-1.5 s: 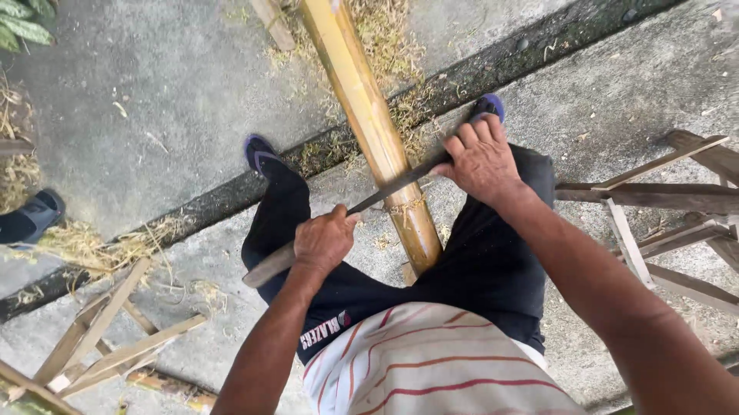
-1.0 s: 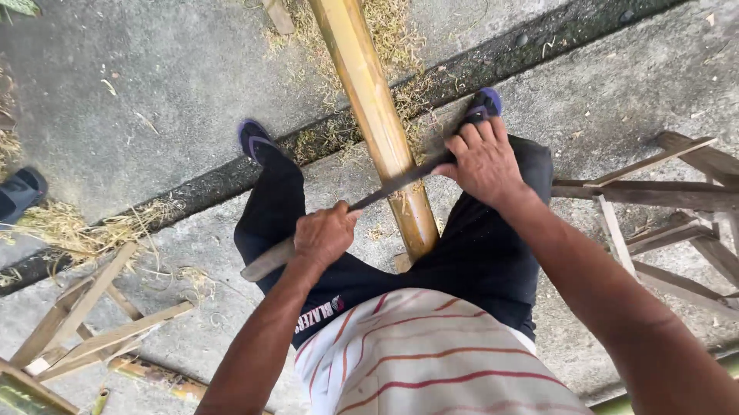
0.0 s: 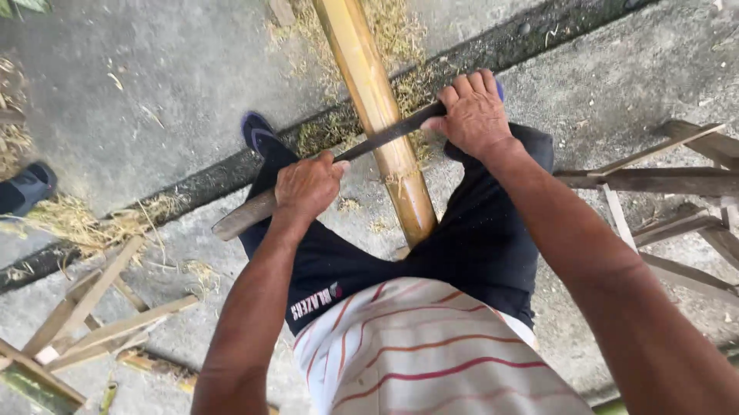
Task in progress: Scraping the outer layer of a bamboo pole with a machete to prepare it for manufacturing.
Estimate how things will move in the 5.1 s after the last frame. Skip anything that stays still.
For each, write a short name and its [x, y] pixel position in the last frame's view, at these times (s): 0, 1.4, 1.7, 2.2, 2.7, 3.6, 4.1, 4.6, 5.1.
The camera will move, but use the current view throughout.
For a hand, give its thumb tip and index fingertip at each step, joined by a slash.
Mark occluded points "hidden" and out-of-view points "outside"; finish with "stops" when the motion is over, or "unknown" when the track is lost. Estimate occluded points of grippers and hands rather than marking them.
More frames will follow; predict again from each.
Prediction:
machete with wooden handle: [360, 150] [348, 98] [356, 140] [348, 92] [365, 158] [370, 152] [289, 202] [273, 221] [276, 210]
long yellow bamboo pole: [372, 98] [372, 98] [372, 98] [372, 98] [372, 98] [372, 98] [362, 85] [371, 83] [352, 51]
left hand: [347, 166]/[332, 172] [333, 115]/[316, 128] [346, 154]/[327, 164] [330, 124]/[315, 133] [354, 173]/[336, 179] [360, 182]/[345, 188] [301, 231]/[305, 248] [282, 257]/[286, 275] [286, 247]/[291, 268]
right hand: [428, 138]/[447, 105] [409, 68]/[438, 33] [417, 105]/[446, 73] [397, 66]/[423, 29] [434, 136]/[456, 102] [435, 139]/[455, 105] [388, 192]/[408, 156] [403, 196]/[423, 149] [425, 138]/[453, 101]

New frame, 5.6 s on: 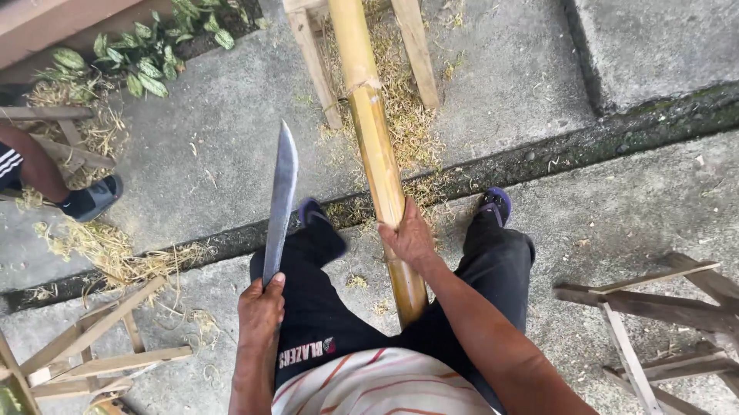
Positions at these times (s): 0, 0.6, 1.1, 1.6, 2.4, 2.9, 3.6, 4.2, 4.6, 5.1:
machete with wooden handle: [276, 236] [297, 212] [280, 233] [278, 236] [348, 261] [350, 256] [348, 241] [340, 200] [342, 212] [342, 183]
long yellow bamboo pole: [373, 138] [378, 176] [356, 187] stops
left hand: [281, 275]/[278, 290] [295, 250]/[295, 264] [288, 270]/[293, 273] [287, 276]/[296, 275] [329, 279]/[320, 268] [304, 264]/[300, 262] [304, 242]/[297, 244] [291, 215]/[287, 213] [296, 224]/[291, 226] [289, 191]/[286, 192]
right hand: [376, 223]/[414, 196] [372, 100]/[382, 94] [356, 117]/[380, 92] [453, 213]/[461, 182] [423, 227]/[413, 213] [435, 236]/[421, 217] [434, 209]/[415, 196] [429, 180]/[413, 165] [417, 183]/[412, 175] [423, 145]/[415, 135]

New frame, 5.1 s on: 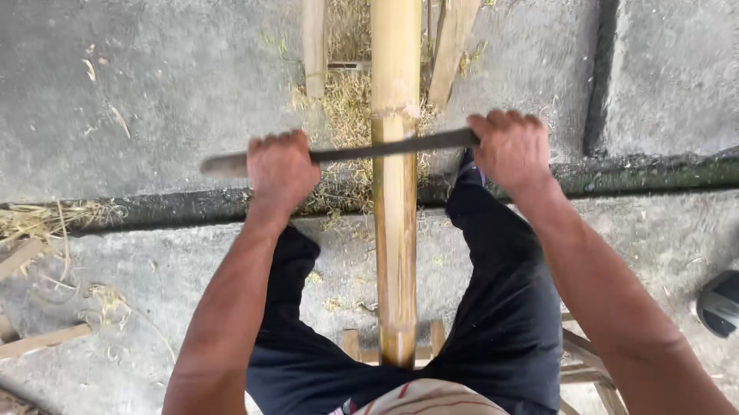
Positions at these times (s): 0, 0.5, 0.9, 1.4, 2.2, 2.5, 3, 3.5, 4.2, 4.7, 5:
machete with wooden handle: [372, 151] [370, 159] [375, 155] [374, 115] [370, 77] [371, 150] [378, 154] [375, 116] [387, 148] [383, 144] [387, 150]
left hand: [300, 147]/[295, 147] [311, 142]/[293, 149] [314, 137]/[305, 148] [310, 110]/[303, 117] [308, 110]/[303, 117] [310, 137]/[300, 152] [321, 127]/[301, 128] [307, 95]/[299, 98] [319, 137]/[313, 146] [311, 126]/[307, 133] [314, 134]/[309, 145]
right hand: [479, 126]/[473, 113] [492, 132]/[478, 115] [483, 114]/[485, 110] [493, 82]/[491, 75] [488, 56]/[478, 47] [492, 94]/[486, 96] [510, 87]/[495, 76] [507, 108]/[492, 91] [515, 99]/[502, 98] [495, 79]/[500, 92] [501, 80]/[504, 93]

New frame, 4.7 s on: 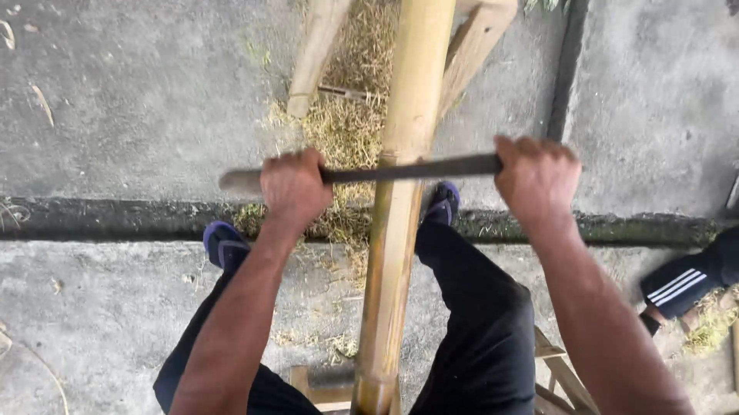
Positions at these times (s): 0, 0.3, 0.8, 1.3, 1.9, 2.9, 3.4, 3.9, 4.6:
machete with wooden handle: [393, 173] [397, 180] [395, 164] [379, 170] [378, 115] [370, 111] [366, 151] [387, 125] [381, 116]
left hand: [320, 145]/[315, 151] [321, 153]/[313, 163] [318, 163]/[315, 168] [305, 156]/[298, 162] [337, 129]/[317, 130] [339, 126]/[296, 137] [333, 139]/[291, 150] [338, 130]/[314, 146] [337, 118]/[309, 127]
right hand: [506, 131]/[507, 143] [514, 133]/[514, 144] [504, 130]/[508, 142] [495, 135]/[491, 140] [468, 137]/[479, 123] [450, 135]/[463, 120] [449, 154]/[467, 130] [452, 128]/[473, 111] [452, 125]/[476, 93]

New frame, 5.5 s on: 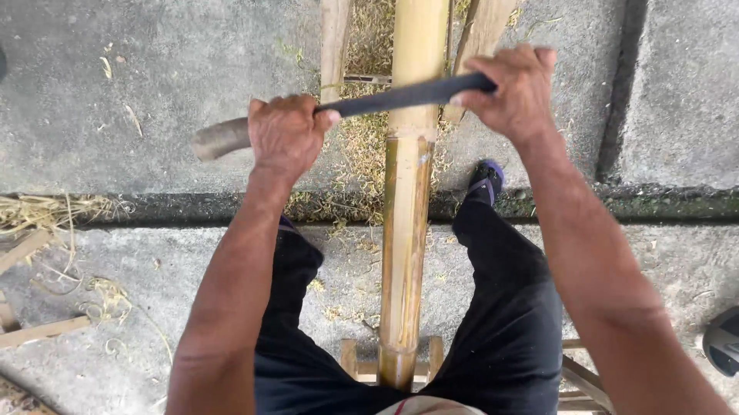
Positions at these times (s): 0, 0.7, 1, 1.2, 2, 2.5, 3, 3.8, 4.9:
machete with wooden handle: [379, 103] [382, 163] [374, 200] [377, 170] [390, 180] [378, 208] [391, 214] [305, 198] [386, 273]
long yellow bamboo pole: [408, 190] [408, 190] [408, 190] [408, 190] [408, 190] [408, 190] [405, 216] [399, 237] [399, 235]
left hand: [338, 126]/[314, 141] [346, 173]/[317, 182] [315, 226]/[295, 207] [303, 180]/[291, 181] [319, 181]/[310, 185] [324, 244]/[308, 230] [344, 285]/[332, 271] [328, 266]/[321, 269] [354, 286]/[336, 291]
right hand: [452, 113]/[465, 92] [455, 168]/[471, 142] [454, 192]/[471, 180] [473, 155]/[473, 153] [486, 136]/[484, 138] [460, 157]/[453, 148] [385, 292]/[403, 255] [379, 351]/[396, 306] [430, 271]/[455, 232]

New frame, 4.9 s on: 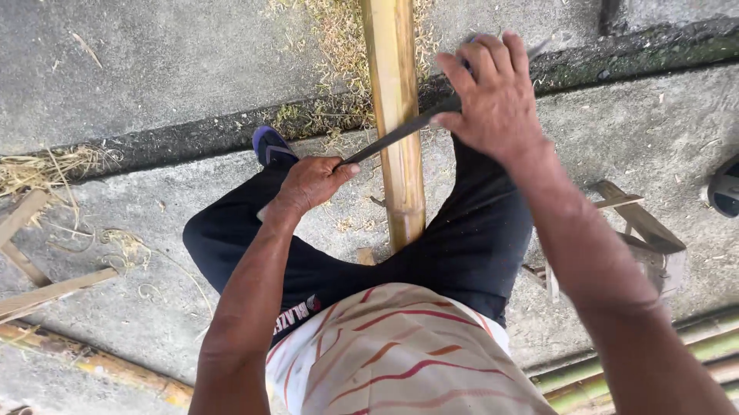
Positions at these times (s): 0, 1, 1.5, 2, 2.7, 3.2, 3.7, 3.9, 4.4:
machete with wooden handle: [387, 141] [383, 168] [386, 192] [385, 192] [383, 174] [372, 154] [383, 151] [388, 145] outside
left hand: [358, 167]/[342, 180] [365, 174]/[341, 184] [367, 197]/[343, 201] [363, 199]/[339, 200] [358, 179]/[338, 182] [358, 163]/[334, 163] [367, 160]/[341, 160] [365, 157]/[334, 162] outside/[297, 13]
right hand: [430, 118]/[451, 64] [438, 156]/[463, 136] [438, 183]/[464, 168] [434, 192]/[458, 180] [431, 163]/[460, 150] [429, 162]/[451, 144] [435, 157]/[452, 139] [440, 150]/[455, 124] outside

